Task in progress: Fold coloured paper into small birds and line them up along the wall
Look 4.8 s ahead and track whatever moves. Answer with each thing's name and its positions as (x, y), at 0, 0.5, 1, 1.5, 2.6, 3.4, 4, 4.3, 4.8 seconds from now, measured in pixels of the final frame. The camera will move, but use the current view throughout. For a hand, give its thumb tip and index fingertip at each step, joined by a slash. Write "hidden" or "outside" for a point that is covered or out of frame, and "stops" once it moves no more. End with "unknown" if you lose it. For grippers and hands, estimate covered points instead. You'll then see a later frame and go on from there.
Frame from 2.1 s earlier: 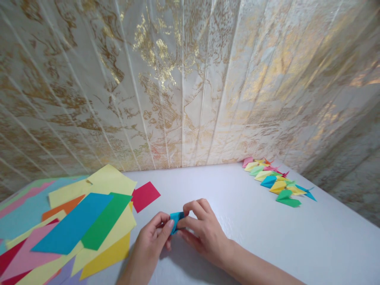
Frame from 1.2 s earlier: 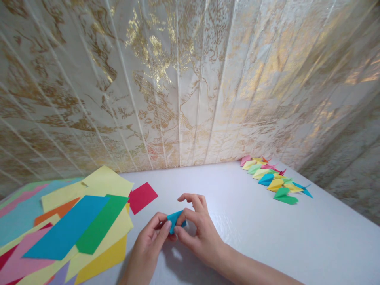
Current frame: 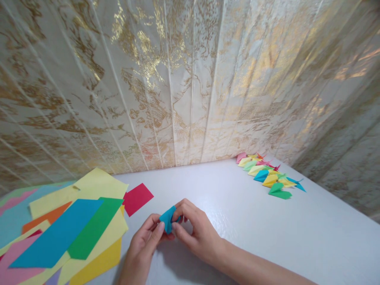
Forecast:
small blue folded paper: (168, 219) (168, 219) (170, 216) (169, 216) (170, 228) (166, 235) (168, 228) (169, 221) (168, 225)
left hand: (163, 222)/(168, 220) (165, 222)/(166, 223) (169, 227)/(169, 227) (167, 226)/(166, 225) (170, 224)/(167, 222) (169, 231)/(165, 228) (166, 230)/(165, 219) (162, 222)/(159, 210) (161, 219)/(164, 209)
right hand: (175, 226)/(175, 228) (173, 227)/(174, 229) (170, 221)/(176, 225) (171, 224)/(173, 224) (173, 221)/(171, 228) (174, 243)/(167, 243) (171, 225)/(172, 219) (178, 222)/(177, 224) (180, 220)/(171, 220)

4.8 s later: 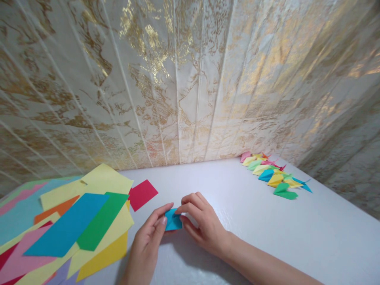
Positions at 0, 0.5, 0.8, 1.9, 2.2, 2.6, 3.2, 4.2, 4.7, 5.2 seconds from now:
small blue folded paper: (173, 221) (171, 222) (171, 224) (175, 225) (181, 229) (183, 231) stops
left hand: (166, 215)/(169, 206) (166, 214)/(169, 206) (168, 216)/(173, 210) (169, 216)/(171, 217) (172, 226)/(179, 223) (177, 228)/(180, 229) (176, 231)/(178, 235) (173, 228)/(174, 236) (173, 228)/(174, 236) (173, 231)/(175, 239)
right hand: (184, 216)/(176, 216) (178, 224)/(175, 225) (176, 227)/(171, 225) (175, 224)/(175, 225) (182, 225)/(180, 226) (184, 229)/(184, 233) (187, 233)/(184, 234) (181, 233)/(183, 234) (182, 235)/(178, 238) (187, 231)/(183, 232)

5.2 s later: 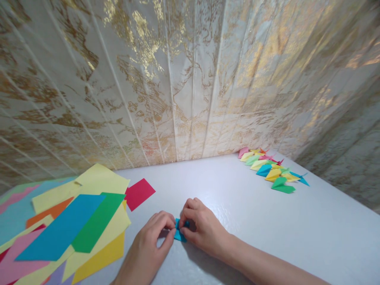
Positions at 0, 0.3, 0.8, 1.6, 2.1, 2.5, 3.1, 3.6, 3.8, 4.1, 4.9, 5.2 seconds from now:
small blue folded paper: (179, 230) (179, 230) (174, 231) (176, 223) (178, 222) (175, 227) stops
left hand: (171, 229)/(173, 237) (170, 237)/(171, 239) (168, 230)/(168, 222) (172, 229)/(171, 212) (174, 222)/(172, 236) (165, 222)/(170, 230) (154, 248)/(175, 234) (162, 247)/(177, 234) (168, 238)/(178, 231) (169, 228)/(171, 234) (168, 225)/(168, 230) (166, 223)/(165, 230)
right hand: (185, 229)/(181, 230) (188, 229)/(178, 234) (182, 225)/(176, 228) (178, 220)/(181, 221) (173, 225)/(175, 217) (179, 229)/(179, 236) (196, 230)/(180, 235) (197, 222)/(182, 218) (195, 225)/(181, 222) (186, 231)/(179, 230) (183, 222)/(182, 224) (180, 219)/(182, 222)

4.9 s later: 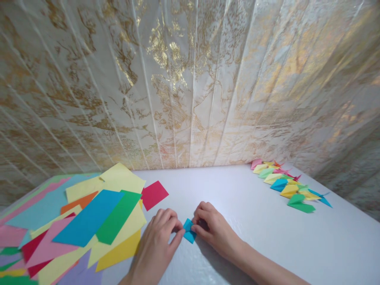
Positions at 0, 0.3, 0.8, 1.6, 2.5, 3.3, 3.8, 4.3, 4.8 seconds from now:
left hand: (181, 228)/(180, 233) (178, 226)/(178, 233) (180, 226)/(179, 233) (180, 227)/(190, 221) (179, 228)/(193, 220) (176, 234)/(184, 236) (184, 229)/(183, 237) (182, 227)/(183, 234) (181, 230)/(191, 224)
right hand: (195, 227)/(194, 229) (192, 224)/(194, 227) (193, 223)/(193, 225) (198, 226)/(190, 216) (204, 227)/(193, 219) (192, 236)/(188, 235) (199, 228)/(200, 231) (196, 225)/(199, 226) (204, 220)/(201, 220)

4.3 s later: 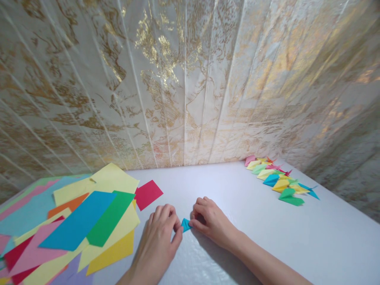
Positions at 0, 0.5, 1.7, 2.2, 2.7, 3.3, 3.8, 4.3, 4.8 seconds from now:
small blue folded paper: (186, 226) (187, 227) (179, 226) (181, 219) (183, 221) (183, 223) (181, 219) (184, 223) (187, 227)
left hand: (177, 226)/(178, 233) (175, 228)/(185, 222) (171, 231)/(183, 227) (177, 219)/(178, 207) (182, 224)/(180, 221) (177, 222)/(180, 219) (186, 219)/(186, 225) (187, 227)/(183, 238) (188, 229)/(181, 244)
right hand: (191, 223)/(194, 224) (199, 218)/(195, 218) (187, 232)/(181, 226) (187, 227)/(180, 221) (184, 234)/(183, 225) (192, 224)/(184, 224) (192, 221)/(184, 224) (183, 220)/(188, 225) (186, 217)/(192, 226)

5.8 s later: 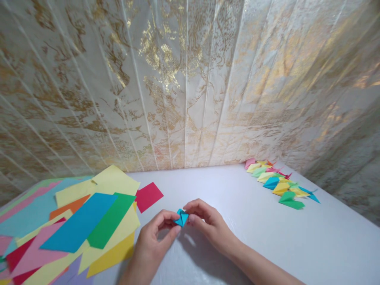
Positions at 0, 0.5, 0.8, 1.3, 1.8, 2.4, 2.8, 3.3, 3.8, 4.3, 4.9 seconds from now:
small blue folded paper: (182, 219) (182, 223) (182, 225) (181, 223) (187, 221) (181, 225) (181, 226) (181, 226) (183, 224) (181, 224) (185, 226)
left hand: (179, 227)/(178, 223) (179, 225)/(178, 231) (179, 222)/(172, 227) (180, 218)/(171, 226) (183, 223)/(183, 235) (178, 218)/(172, 237) (179, 221)/(178, 235) (184, 224)/(180, 240) (184, 226)/(178, 243) (181, 227)/(174, 240) (180, 229)/(177, 243)
right hand: (187, 217)/(182, 215) (184, 225)/(186, 228) (183, 227)/(189, 217) (180, 228)/(185, 218) (198, 227)/(189, 227) (186, 231)/(183, 231) (184, 230)/(183, 232) (184, 226)/(188, 231) (182, 229)/(191, 215) (183, 227)/(184, 230) (184, 229)/(186, 234)

